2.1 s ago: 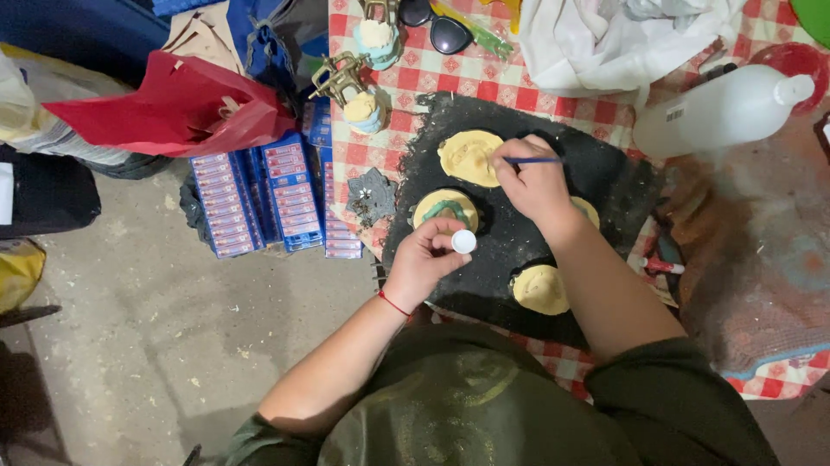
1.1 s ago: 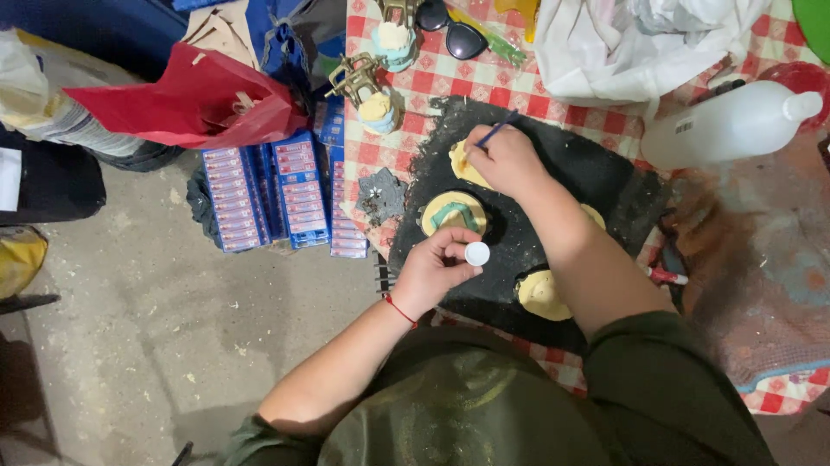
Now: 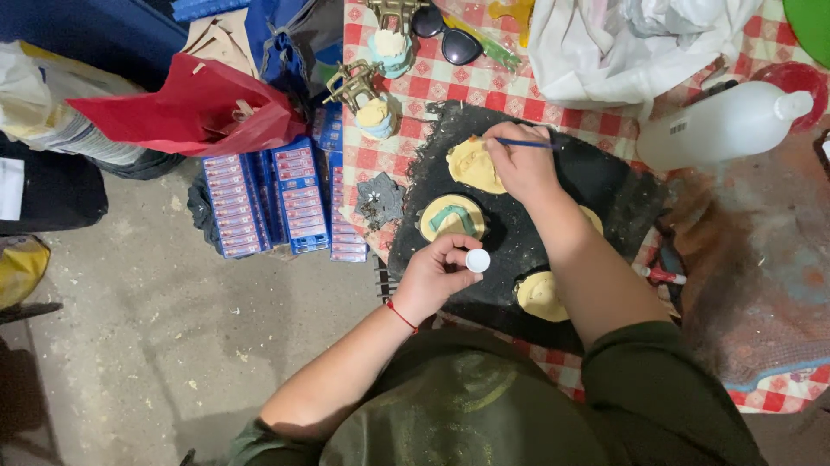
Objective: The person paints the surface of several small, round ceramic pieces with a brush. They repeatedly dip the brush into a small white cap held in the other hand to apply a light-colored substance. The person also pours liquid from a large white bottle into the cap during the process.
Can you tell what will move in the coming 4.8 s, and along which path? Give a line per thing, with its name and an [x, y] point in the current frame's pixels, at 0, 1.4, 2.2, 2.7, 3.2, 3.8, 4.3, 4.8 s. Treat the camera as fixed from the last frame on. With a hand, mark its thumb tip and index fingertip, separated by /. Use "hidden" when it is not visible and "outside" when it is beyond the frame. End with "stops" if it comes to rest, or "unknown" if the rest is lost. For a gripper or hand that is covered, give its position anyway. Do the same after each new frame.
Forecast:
blue paintbrush: [512, 142] [514, 139] [526, 153] [547, 154] [515, 175] [547, 135] [524, 123] [493, 132]
right hand: [487, 140]/[484, 138] [493, 144]/[495, 143] [504, 153]/[504, 152] [515, 168]/[516, 172] [488, 177]/[484, 174] [526, 143]/[526, 144] [505, 138]/[514, 137] [490, 143]/[505, 142]

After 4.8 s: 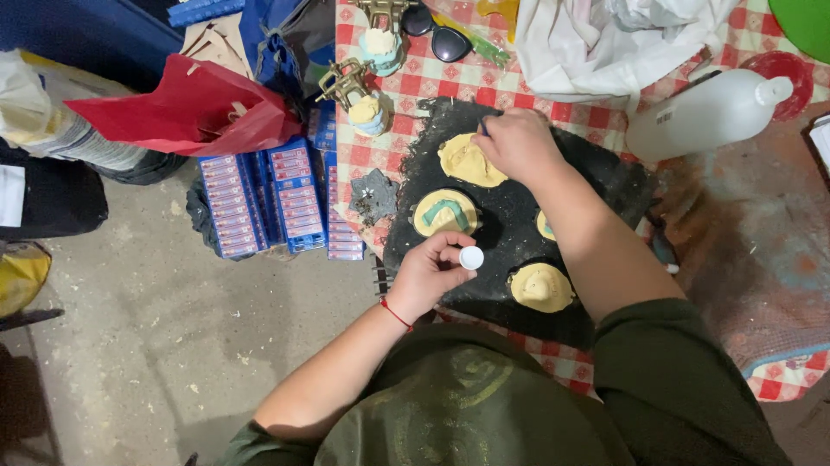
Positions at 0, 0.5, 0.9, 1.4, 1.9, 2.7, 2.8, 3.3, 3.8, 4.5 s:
blue paintbrush: [482, 127] [511, 123] [527, 105] [475, 118] [562, 120] [551, 351] [563, 354] [637, 298] [588, 164] [636, 239]
small white bottle cap: [471, 258] [470, 259] [469, 260] [470, 261] [465, 258] [491, 285] [498, 289] [541, 297] [544, 310] [553, 296]
left hand: [474, 275]/[472, 246] [475, 275]/[473, 247] [473, 276]/[470, 247] [473, 278]/[470, 248] [471, 275]/[465, 245] [494, 303]/[494, 272] [500, 307]/[502, 277] [548, 314]/[543, 286] [550, 324]/[542, 302] [561, 313]/[551, 284]
right hand: [480, 137]/[495, 136] [503, 142]/[505, 143] [507, 112]/[505, 112] [454, 134]/[452, 136] [539, 120]/[538, 124] [518, 324]/[503, 315] [530, 328]/[519, 315] [592, 296]/[587, 291] [584, 182]/[575, 183] [607, 234]/[604, 236]

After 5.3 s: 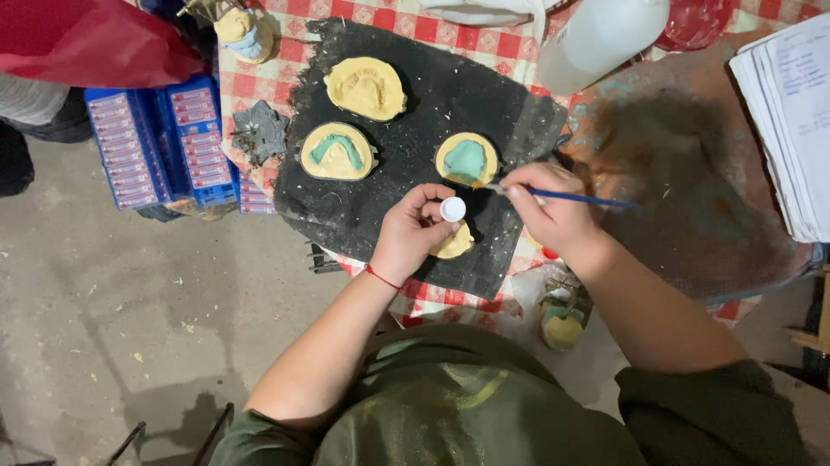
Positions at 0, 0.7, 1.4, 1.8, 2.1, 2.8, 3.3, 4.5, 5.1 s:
blue paintbrush: [547, 194] [532, 188] [493, 119] [497, 135] [490, 132] [489, 116] [448, 115] [521, 149] [489, 145]
small white bottle cap: [453, 208] [457, 210] [443, 237] [441, 239] [444, 240] [442, 242] [439, 243] stops
left hand: [457, 227]/[450, 196] [465, 227]/[456, 197] [452, 252]/[444, 223] [451, 255]/[442, 226] [453, 258]/[446, 229] [451, 259]/[445, 231] [448, 260]/[442, 233] stops
right hand: [510, 184]/[505, 185] [494, 196]/[483, 198] [467, 125]/[477, 130] [466, 147]/[470, 156] [458, 145]/[464, 154] [456, 129]/[460, 141] [431, 130]/[442, 136] [496, 145]/[494, 150] [463, 162]/[468, 165]

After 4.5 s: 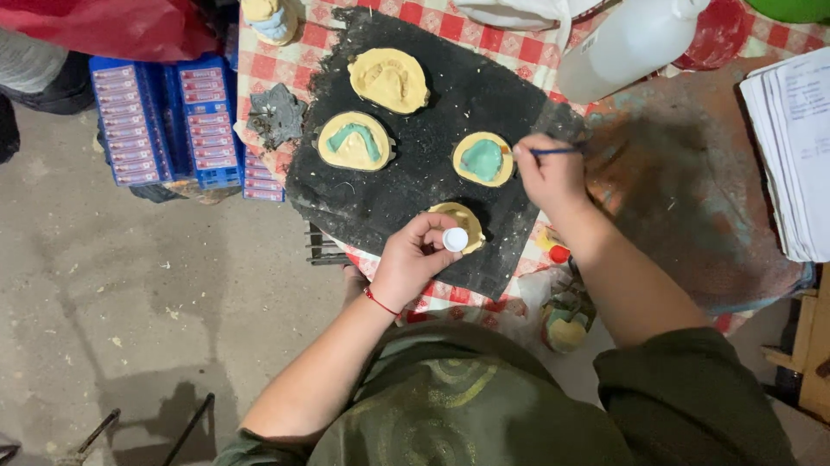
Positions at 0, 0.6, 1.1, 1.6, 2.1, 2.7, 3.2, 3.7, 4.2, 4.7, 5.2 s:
blue paintbrush: [542, 151] [513, 145] [522, 148] [543, 151] [518, 135] [468, 117] [538, 122] [545, 202] [514, 99] [553, 120] [539, 318]
small white bottle cap: [455, 239] [455, 244] [455, 245] [458, 248] [454, 248] [452, 250] [449, 247] [453, 247] [451, 250] [445, 247] [454, 266]
left hand: [465, 255]/[458, 227] [464, 262]/[456, 233] [462, 263]/[456, 234] [466, 265]/[460, 237] [462, 267]/[455, 238] [460, 267]/[453, 240] [457, 263]/[449, 235] [460, 263]/[454, 234] [459, 268]/[453, 238] [453, 265]/[445, 234] [463, 285]/[455, 252]
right hand: [518, 146]/[515, 151] [487, 160]/[491, 163] [498, 155]/[499, 163] [516, 156]/[516, 164] [489, 136]/[491, 144] [448, 136]/[457, 138] [510, 132]/[508, 137] [516, 187]/[515, 194] [481, 117]/[484, 121] [522, 128]/[523, 137] [485, 295]/[475, 287]

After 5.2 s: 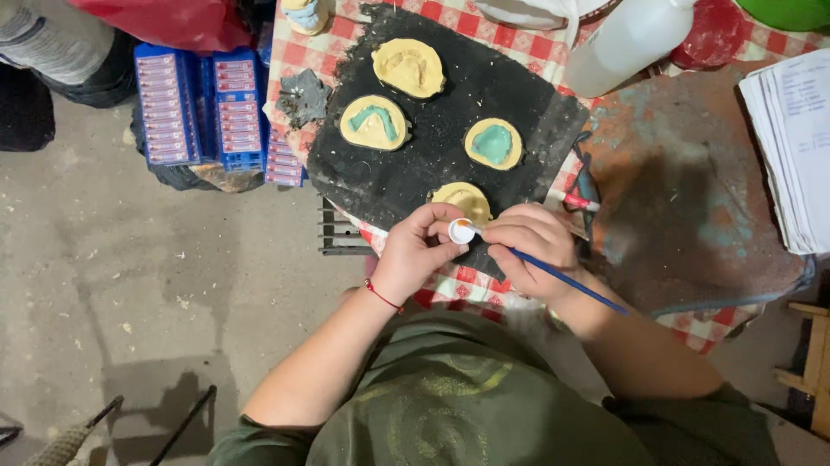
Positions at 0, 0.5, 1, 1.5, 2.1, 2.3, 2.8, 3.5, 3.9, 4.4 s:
blue paintbrush: [539, 265] [494, 311] [517, 259] [490, 195] [496, 200] [477, 191] [472, 169] [519, 164] [534, 179] [503, 254]
small white bottle cap: [460, 230] [442, 257] [436, 262] [436, 273] [435, 278] [431, 277] [426, 275] [428, 278] [429, 282] [432, 284]
left hand: [468, 249]/[462, 217] [443, 274]/[446, 249] [440, 278]/[435, 253] [443, 289]/[439, 264] [441, 295]/[438, 268] [435, 294]/[433, 268] [431, 292]/[428, 266] [434, 293]/[430, 268] [434, 300]/[431, 273] [437, 301]/[435, 274]
right hand: [489, 244]/[480, 237] [454, 281]/[452, 280] [498, 250]/[488, 242] [459, 189]/[458, 191] [462, 189]/[463, 195] [455, 185]/[454, 187] [445, 178]/[446, 187] [491, 167]/[489, 175] [504, 178]/[502, 187] [482, 237]/[480, 239]

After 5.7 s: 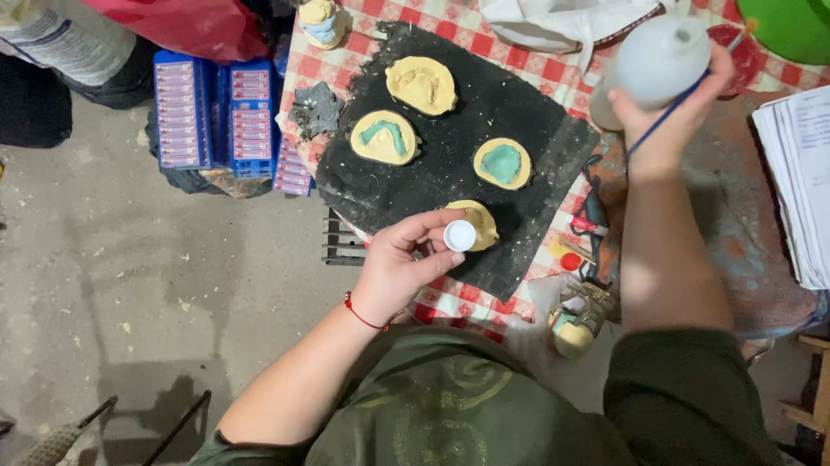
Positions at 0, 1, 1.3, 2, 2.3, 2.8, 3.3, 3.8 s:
blue paintbrush: [680, 100] [596, 275] [586, 284] [596, 287] [585, 275] [738, 114] [678, 102] [507, 290]
small white bottle cap: [459, 236] [445, 283] [441, 287] [446, 292] [458, 288] [398, 264] [390, 255] [426, 253]
large white plastic bottle: [655, 67] [577, 253] [569, 261] [558, 280] [523, 287] [688, 83] [651, 72] [615, 88]
left hand: [463, 259]/[460, 219] [439, 304]/[455, 268] [435, 308]/[450, 270] [442, 314]/[457, 276] [455, 312]/[471, 271] [404, 289]/[406, 244] [395, 275]/[393, 242] [430, 271]/[426, 236]
right hand: [620, 93]/[708, 46] [558, 247]/[552, 252] [566, 262]/[546, 259] [543, 287]/[559, 266] [503, 301]/[563, 248] [639, 113]/[765, 47] [630, 84]/[708, 58] [486, 270]/[472, 253]

